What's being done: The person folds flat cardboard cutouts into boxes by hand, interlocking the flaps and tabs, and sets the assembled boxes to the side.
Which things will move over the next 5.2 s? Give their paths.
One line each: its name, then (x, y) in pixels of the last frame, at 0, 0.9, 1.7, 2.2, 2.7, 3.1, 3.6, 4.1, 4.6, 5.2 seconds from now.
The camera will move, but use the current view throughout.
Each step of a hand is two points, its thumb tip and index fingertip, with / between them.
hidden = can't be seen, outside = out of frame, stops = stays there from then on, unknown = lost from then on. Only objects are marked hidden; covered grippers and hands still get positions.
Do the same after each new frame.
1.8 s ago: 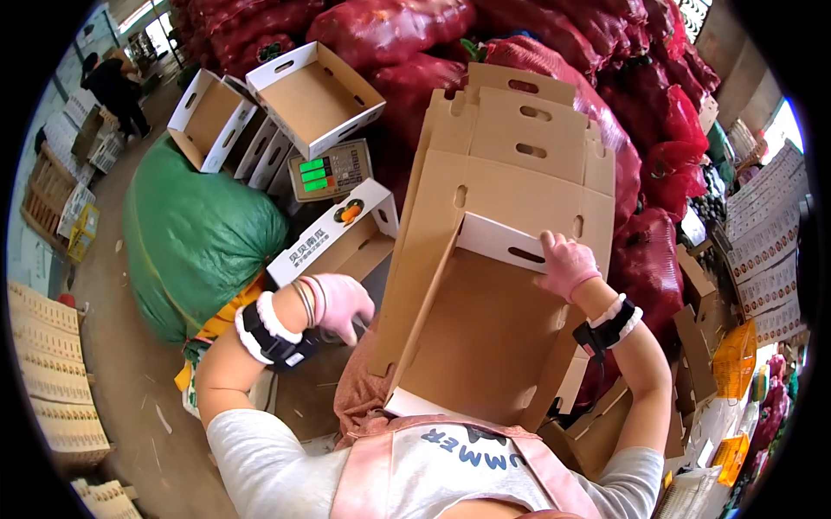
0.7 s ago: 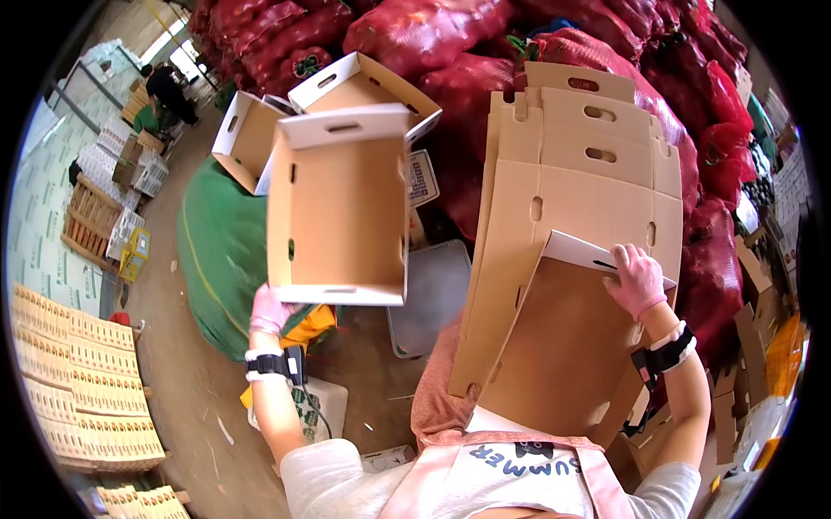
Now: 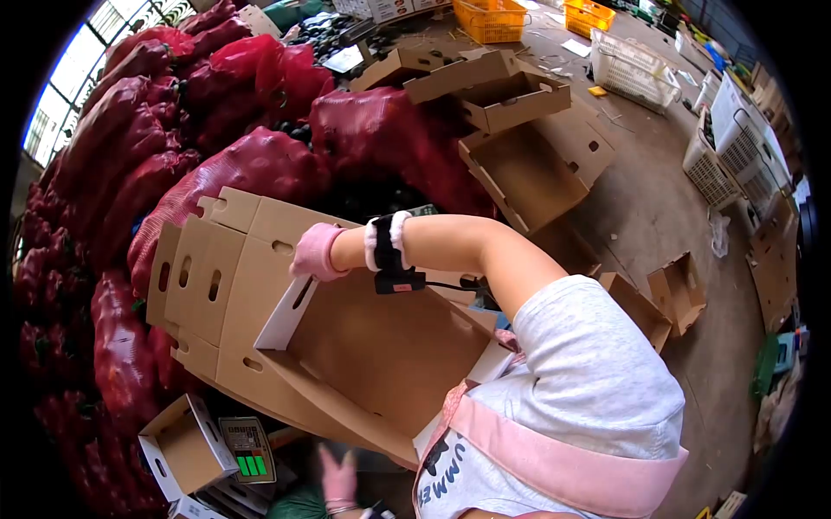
white printed cardboard box: (187, 507) (207, 512) stops
white printed cardboard box: (383, 357) (228, 462) outside stops
white printed cardboard box: (253, 292) (253, 292) (307, 315) (309, 303) (331, 369) (330, 357) (361, 352) (370, 345) (373, 342) (373, 323)
left hand: (343, 456)/(317, 443) outside (374, 423)/(336, 432) (313, 454)/(294, 446) (380, 478)/(376, 482) (358, 458)/(339, 447) (446, 446)/(442, 432) (248, 358)/(253, 356) (276, 386)/(255, 366) (252, 363)/(245, 348)
right hand: (325, 268)/(315, 269) (308, 345)/(257, 326) (407, 288)/(360, 259) (326, 170)/(318, 165) (459, 343)/(443, 328) (427, 356)/(414, 334) (479, 383)/(473, 382) (307, 262)/(291, 256) (324, 242)/(307, 243) (297, 256)/(280, 249)

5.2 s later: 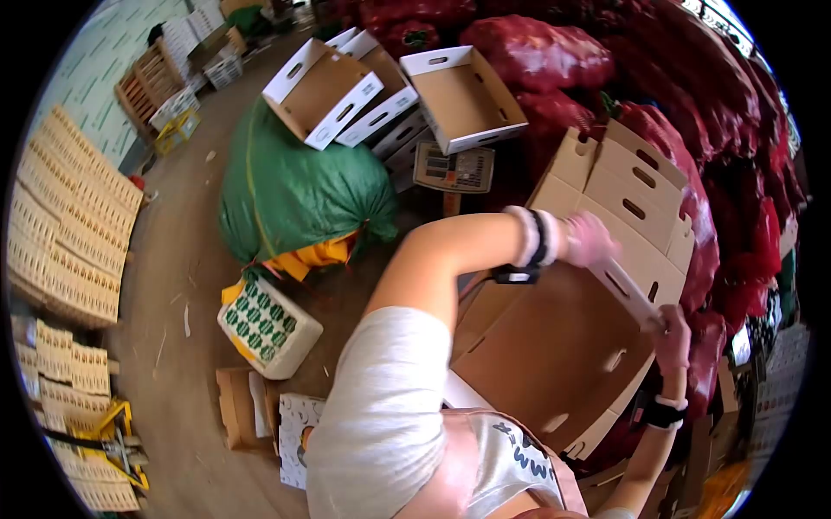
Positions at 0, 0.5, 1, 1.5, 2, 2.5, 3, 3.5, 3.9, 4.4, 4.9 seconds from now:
white printed cardboard box: (552, 353) (443, 44) (474, 75) stops
white printed cardboard box: (630, 247) (630, 247) (631, 303) (649, 354) (663, 435) (594, 388) (608, 404) (678, 410) (625, 365) (618, 355) (657, 379)
left hand: (584, 249)/(597, 245) (466, 114)/(458, 112) (485, 344)/(493, 306) (489, 352)/(503, 339) (456, 309)/(445, 294) (428, 395)/(430, 389) (460, 382)/(477, 376) (543, 307)/(561, 278) (589, 252)/(584, 241) (584, 244)/(583, 252) (581, 269)/(583, 267)
right hand: (653, 323)/(661, 308) (653, 391)/(660, 386) (602, 414)/(618, 390) (604, 422)/(619, 404) (632, 491)/(632, 474) (525, 503)/(529, 471) (498, 419)/(503, 413) (596, 407)/(608, 390) (638, 343)/(655, 322) (641, 349)/(643, 327) (637, 359)/(642, 337)

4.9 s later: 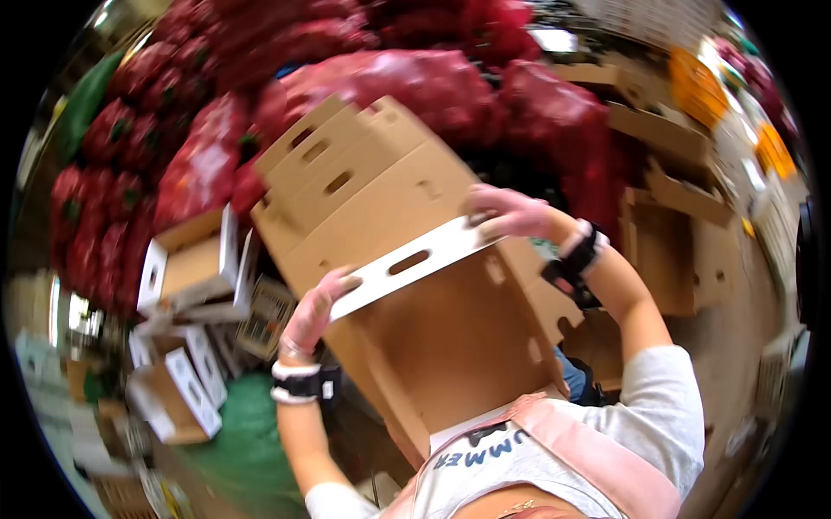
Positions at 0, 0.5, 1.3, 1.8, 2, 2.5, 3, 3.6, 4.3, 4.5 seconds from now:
white printed cardboard box: (448, 337) (486, 326) (704, 379) stops
white printed cardboard box: (377, 214) (377, 214) (417, 271) (407, 276) (413, 278) (465, 253) (410, 362) (403, 305) (423, 296) (418, 303)
left hand: (347, 301)/(361, 275) (358, 253)/(340, 228) (389, 371)/(362, 363) (415, 389)/(382, 359) (382, 386)/(372, 372) (348, 406)/(330, 389) (413, 495)/(396, 479) (412, 414)/(383, 404) (411, 491)/(380, 474) (435, 459)/(406, 434)
right hand: (485, 239)/(466, 219) (499, 202)/(486, 199) (583, 269)/(600, 244) (512, 336)/(478, 291) (531, 280)/(519, 262) (572, 148)/(551, 141) (551, 403)/(550, 385) (520, 356)/(523, 332) (538, 354)/(540, 357) (538, 353)/(531, 345)

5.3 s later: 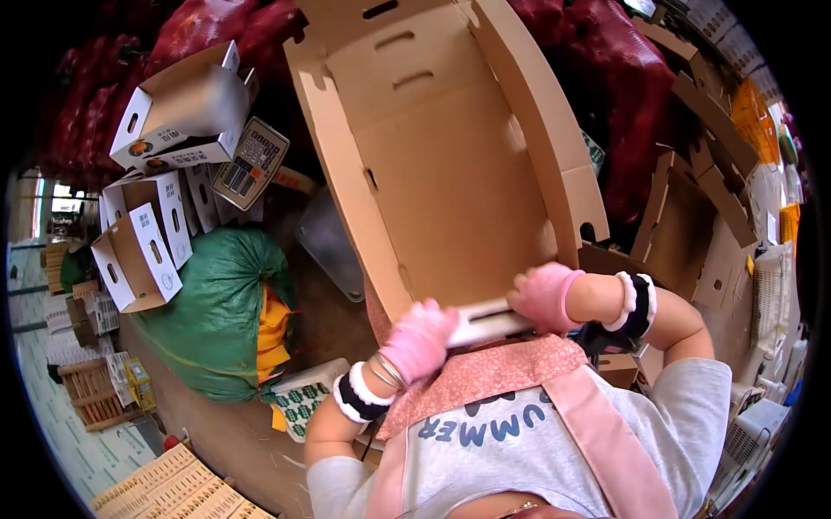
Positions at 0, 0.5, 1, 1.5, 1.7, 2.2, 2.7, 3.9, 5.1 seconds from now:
white printed cardboard box: (448, 182) (484, 156) (502, 151) (561, 180) (535, 224) (748, 185) (688, 378) (704, 371) (704, 371)
white printed cardboard box: (318, 171) (318, 171) (318, 171) (318, 171) (318, 171) (448, 139) (435, 139) (427, 193) (427, 218)
left hand: (440, 333)/(445, 315) (350, 139)/(333, 117) (369, 95)/(379, 90) (386, 157)/(385, 105) (398, 144)/(398, 96) (391, 207)/(378, 157) (390, 254)/(366, 232) (236, 252)/(253, 236) (433, 324)/(416, 302)
right hand: (538, 325)/(523, 300) (543, 99)/(552, 75) (546, 91)/(526, 75) (535, 110)/(518, 79) (501, 110)/(491, 86) (731, 235)/(732, 228) (658, 351)/(651, 352) (599, 128)/(586, 94) (520, 316)/(519, 269)

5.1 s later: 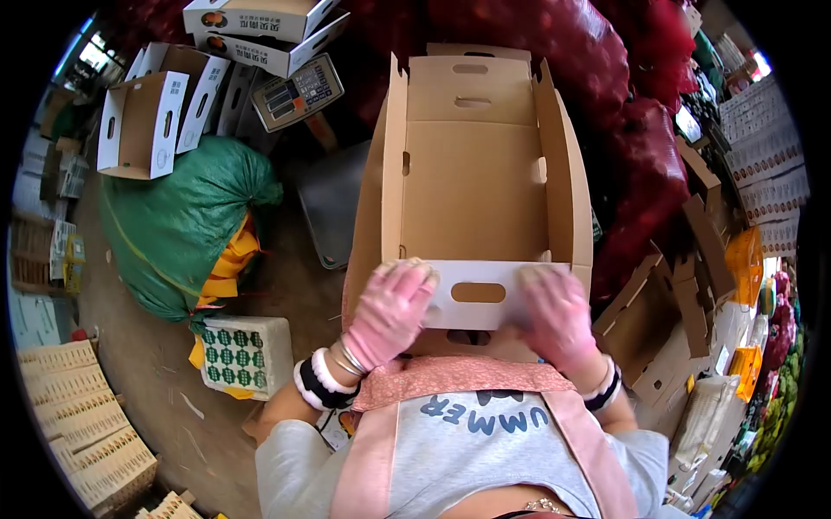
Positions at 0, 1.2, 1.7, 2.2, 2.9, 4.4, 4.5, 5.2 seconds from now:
white printed cardboard box: (474, 201) (487, 206) (515, 228) (505, 254) (646, 449) hidden hidden (622, 447)
white printed cardboard box: (367, 221) (367, 221) (367, 221) (367, 221) (494, 203) (519, 175) (529, 193) (540, 250)
left hand: (426, 302)/(422, 274) (416, 104)/(433, 109) (414, 130)/(425, 109) (437, 134)/(444, 111) (368, 250)/(359, 213) (312, 192)/(321, 181) (330, 197)/(320, 184) (414, 275)/(411, 249)
right hand: (510, 321)/(528, 277) (547, 130)/(526, 116) (574, 151)/(565, 137) (540, 156)/(534, 136) (612, 432)/(602, 439) (656, 252)/(636, 251) (651, 252)/(628, 247) (605, 230)/(594, 253)

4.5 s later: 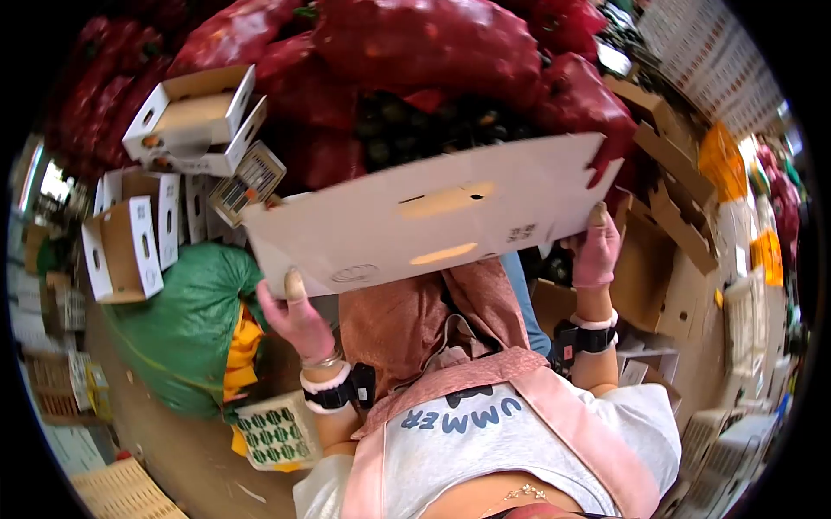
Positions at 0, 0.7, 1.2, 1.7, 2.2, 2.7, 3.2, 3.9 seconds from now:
white printed cardboard box: (428, 214) (442, 258) (448, 248) (438, 243) (438, 234) (445, 219) (428, 230) (385, 294)
left hand: (287, 275)/(278, 267) (377, 316)/(366, 296) (361, 295)/(349, 289) (382, 343)/(388, 342) (422, 346)/(416, 330) (343, 146)/(339, 131) (317, 148)/(341, 127) (282, 288)/(282, 238)
right hand: (598, 204)/(576, 210) (551, 203)/(551, 228) (555, 251)/(548, 258) (559, 323)/(521, 298) (497, 328)/(487, 314) (537, 127)/(528, 114) (501, 112)/(456, 134) (425, 176)/(406, 178)

